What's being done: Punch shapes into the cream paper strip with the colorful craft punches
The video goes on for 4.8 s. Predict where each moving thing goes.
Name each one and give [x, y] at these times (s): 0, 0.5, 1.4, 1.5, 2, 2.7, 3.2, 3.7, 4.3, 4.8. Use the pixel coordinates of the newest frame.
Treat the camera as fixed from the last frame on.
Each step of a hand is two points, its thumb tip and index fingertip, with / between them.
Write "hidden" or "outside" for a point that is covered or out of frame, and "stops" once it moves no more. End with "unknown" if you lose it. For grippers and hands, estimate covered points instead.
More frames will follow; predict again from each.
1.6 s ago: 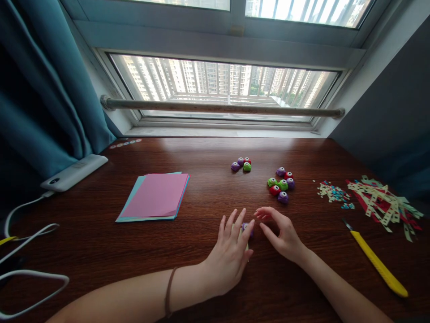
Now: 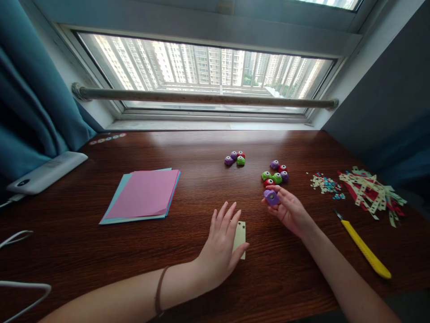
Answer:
purple craft punch: [271, 197] [243, 236] [240, 233] [240, 232] [239, 230] [247, 241] [250, 248] [292, 186] [289, 186] [286, 186]
cream paper strip: [239, 240] [239, 240] [239, 240] [239, 240] [239, 240] [239, 240] [239, 240] [233, 234] [234, 231] [234, 230]
yellow craft knife: [363, 246] [363, 246] [280, 257] [273, 253] [273, 252] [351, 246] [349, 259] stops
left hand: [243, 240]/[243, 213] [245, 246]/[244, 228] [243, 241]/[240, 229] [243, 242]/[243, 229] [241, 237]/[240, 228] [246, 248]/[248, 234] [247, 253]/[253, 241] [247, 255]/[253, 253] stops
right hand: [276, 195]/[269, 189] [263, 229]/[258, 224] [298, 271]/[285, 251] [290, 269]/[275, 249] [290, 268]/[278, 249] [350, 248]/[353, 241] [255, 264]/[251, 240] [293, 189]/[296, 186] [270, 193]/[268, 192] [255, 193]/[254, 196]

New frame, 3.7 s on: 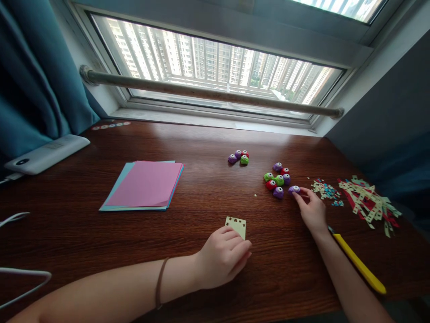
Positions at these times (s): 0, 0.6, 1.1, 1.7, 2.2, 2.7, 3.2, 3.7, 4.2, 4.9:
green craft punch: [244, 161] [244, 161] [244, 161] [244, 161] [244, 161] [244, 161] [244, 161] [242, 162] [261, 206] [254, 216]
left hand: [248, 252]/[253, 251] [248, 252]/[251, 252] [248, 253]/[250, 252] [247, 252]/[251, 252] [247, 252]/[252, 253] [248, 252]/[251, 252] [247, 253]/[251, 251] [241, 243]/[253, 239] [237, 239]/[237, 216] [239, 235]/[238, 216]
right hand: [294, 192]/[297, 189] [272, 194]/[270, 192] [257, 193]/[256, 195] [331, 179]/[331, 179] [309, 177]/[305, 177] [315, 178]/[309, 178] [263, 162]/[259, 157] [244, 164]/[243, 159] [261, 211]/[261, 202] [253, 222]/[253, 213]

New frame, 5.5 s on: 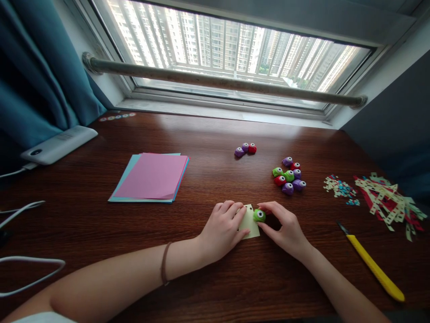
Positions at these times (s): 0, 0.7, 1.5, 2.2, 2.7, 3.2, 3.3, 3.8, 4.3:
green craft punch: [259, 215] [257, 217] [259, 218] hidden hidden [257, 215] [256, 215] [297, 189] [302, 192]
left hand: [248, 231]/[249, 211] [249, 230]/[252, 213] [252, 247]/[261, 210] [256, 243]/[259, 215] [255, 241]/[259, 217] [244, 225]/[254, 202] [244, 227]/[254, 203] stops
right hand: [262, 222]/[258, 208] [262, 222]/[258, 208] [265, 192]/[259, 186] [248, 187]/[250, 178] [245, 186]/[248, 178] [264, 218]/[262, 203] [261, 224]/[259, 206] [298, 195]/[304, 181] [301, 195]/[309, 184]

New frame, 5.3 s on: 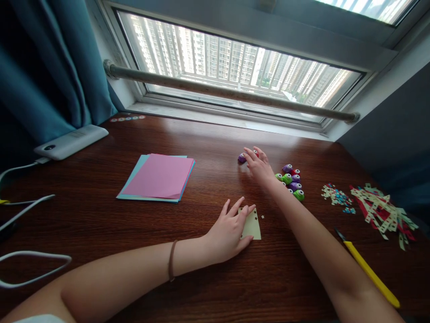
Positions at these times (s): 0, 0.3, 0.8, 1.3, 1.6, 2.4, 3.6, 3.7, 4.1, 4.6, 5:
purple craft punch: [242, 159] [244, 163] [271, 219] [265, 222] [263, 223] [269, 224] [266, 222] stops
right hand: [252, 164]/[243, 155] [247, 162]/[244, 161] [273, 225]/[273, 216] [266, 227]/[266, 218] [263, 229]/[263, 218] [271, 229]/[271, 220] stops

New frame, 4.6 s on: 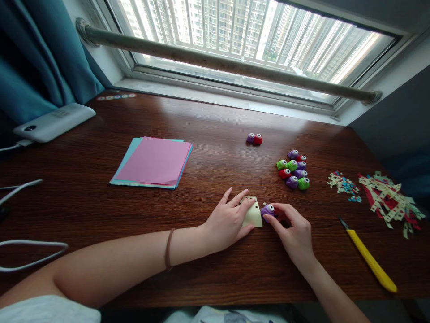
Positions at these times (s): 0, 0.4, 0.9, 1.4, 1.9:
purple craft punch: [267, 211] [266, 211] [263, 211] [259, 213] [259, 214]
right hand: [268, 216]/[270, 208] [269, 216]/[270, 208] [270, 218]/[268, 208] [268, 219]/[262, 210] [267, 220]/[262, 209]

